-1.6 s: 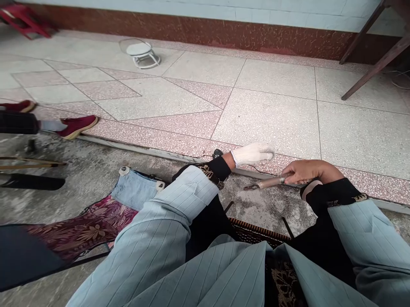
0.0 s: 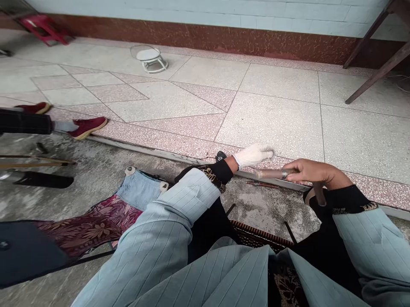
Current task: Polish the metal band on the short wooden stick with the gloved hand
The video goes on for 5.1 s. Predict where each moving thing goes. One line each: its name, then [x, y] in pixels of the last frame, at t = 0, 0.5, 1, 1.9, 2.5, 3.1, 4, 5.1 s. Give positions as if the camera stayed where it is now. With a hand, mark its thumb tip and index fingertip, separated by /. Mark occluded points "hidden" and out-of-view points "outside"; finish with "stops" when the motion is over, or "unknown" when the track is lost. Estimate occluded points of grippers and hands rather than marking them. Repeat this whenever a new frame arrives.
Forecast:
short bent wooden stick with metal band: [292, 174] [294, 168] [308, 138] [303, 144] [297, 158] [298, 153] [310, 146] [304, 153]
left hand: [273, 155]/[272, 159] [278, 159]/[277, 162] [285, 159]/[283, 164] [280, 170]/[279, 175] [276, 162]/[276, 168] [276, 169]/[274, 173] [283, 170]/[279, 176] [280, 172]/[278, 176]
right hand: [288, 180]/[287, 181] [291, 174]/[294, 174] [301, 131]/[298, 135] [291, 142]/[296, 146] [286, 157]/[290, 162] [290, 155]/[293, 156] [298, 145]/[302, 149] [296, 156]/[300, 157]

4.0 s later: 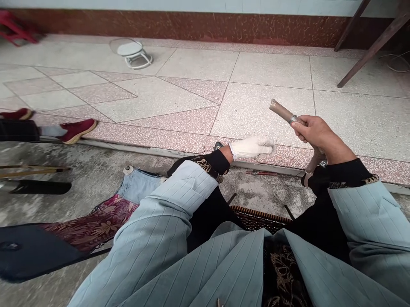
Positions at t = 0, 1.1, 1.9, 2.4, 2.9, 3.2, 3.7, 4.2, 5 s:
short bent wooden stick with metal band: [300, 126] [296, 135] [299, 130] [284, 164] [299, 128] [289, 160] [304, 127] [285, 162] [289, 149]
left hand: [276, 151]/[273, 158] [273, 154]/[273, 158] [276, 153]/[271, 157] [272, 154]/[270, 155] [279, 155]/[276, 160] [271, 149]/[269, 152] [276, 155]/[273, 159] [268, 145]/[267, 148] [271, 147]/[271, 151]
right hand: [290, 126]/[294, 131] [289, 138]/[293, 139] [289, 131]/[293, 136] [284, 172]/[284, 173] [289, 130]/[292, 132] [286, 167]/[288, 168] [295, 128]/[295, 129] [284, 168]/[281, 169] [284, 155]/[284, 155]

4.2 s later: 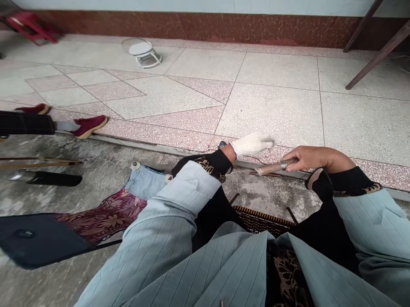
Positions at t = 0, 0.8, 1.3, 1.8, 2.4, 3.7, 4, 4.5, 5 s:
short bent wooden stick with metal band: [290, 164] [294, 151] [305, 133] [293, 153] [308, 131] [291, 163] [310, 133] [297, 146] [312, 131]
left hand: [273, 146]/[272, 149] [276, 148]/[276, 153] [281, 153]/[278, 157] [275, 153]/[272, 156] [284, 154]/[281, 160] [277, 156]/[274, 159] [282, 149]/[280, 157] [278, 153]/[277, 157] [282, 152]/[280, 159]
right hand: [289, 170]/[285, 171] [289, 157]/[289, 156] [298, 130]/[301, 136] [289, 159]/[289, 159] [297, 130]/[301, 135] [289, 169]/[288, 169] [302, 131]/[296, 132] [293, 151]/[294, 150] [304, 127]/[301, 131]

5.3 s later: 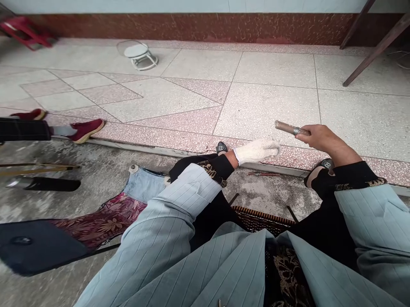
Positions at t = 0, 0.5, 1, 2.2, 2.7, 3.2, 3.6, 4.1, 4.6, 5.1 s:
short bent wooden stick with metal band: [303, 133] [294, 146] [295, 137] [293, 166] [304, 133] [297, 159] [304, 134] [294, 149] [309, 135] [296, 149]
right hand: [296, 137]/[299, 137] [288, 152]/[285, 155] [288, 140]/[290, 139] [294, 170]/[285, 169] [296, 135]/[294, 136] [296, 165]/[284, 162] [297, 136]/[295, 138] [291, 154]/[287, 152] [303, 136]/[297, 135] [294, 154]/[293, 153]

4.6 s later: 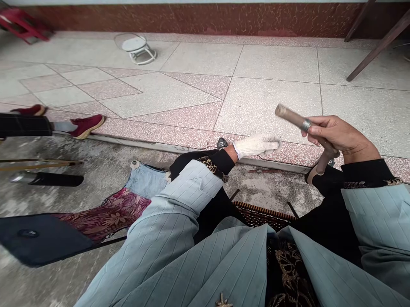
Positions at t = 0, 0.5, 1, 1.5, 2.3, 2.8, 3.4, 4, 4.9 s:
short bent wooden stick with metal band: [313, 131] [298, 145] [307, 136] [297, 141] [307, 128] [292, 163] [303, 131] [309, 136] [294, 164]
left hand: [282, 147]/[279, 154] [281, 152]/[279, 156] [281, 148]/[278, 153] [281, 154]/[278, 159] [283, 159]/[279, 164] [276, 143]/[273, 148] [286, 157]/[282, 163] [284, 143]/[282, 149] [279, 148]/[276, 152]
right hand: [307, 131]/[299, 131] [295, 150]/[295, 150] [299, 137]/[292, 138] [294, 146]/[291, 144] [301, 130]/[299, 129] [294, 170]/[287, 169] [294, 130]/[292, 131] [302, 137]/[295, 137] [294, 168]/[286, 164]

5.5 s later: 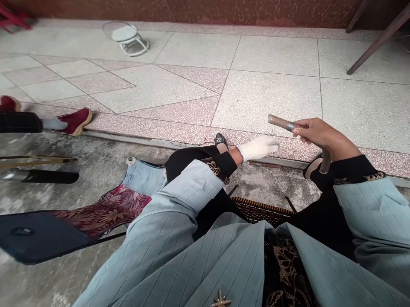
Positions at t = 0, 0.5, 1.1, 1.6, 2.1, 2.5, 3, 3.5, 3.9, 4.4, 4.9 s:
short bent wooden stick with metal band: [299, 130] [291, 160] [298, 136] [299, 139] [298, 134] [296, 154] [304, 127] [294, 159] [307, 125] [295, 154] [306, 125]
left hand: [279, 150]/[276, 155] [276, 150]/[273, 151] [281, 150]/[279, 156] [278, 144]/[275, 147] [281, 153]/[277, 159] [279, 149]/[279, 150] [282, 153]/[281, 159] [278, 145]/[275, 149] [284, 157]/[286, 162] [274, 154]/[273, 156] [280, 153]/[278, 158]
right hand: [292, 132]/[290, 133] [292, 166]/[283, 165] [293, 140]/[293, 139] [294, 146]/[284, 143] [293, 136]/[292, 136] [296, 161]/[285, 158] [296, 129]/[296, 128] [296, 164]/[288, 161] [299, 123]/[297, 127] [290, 161]/[291, 160] [300, 121]/[296, 125]

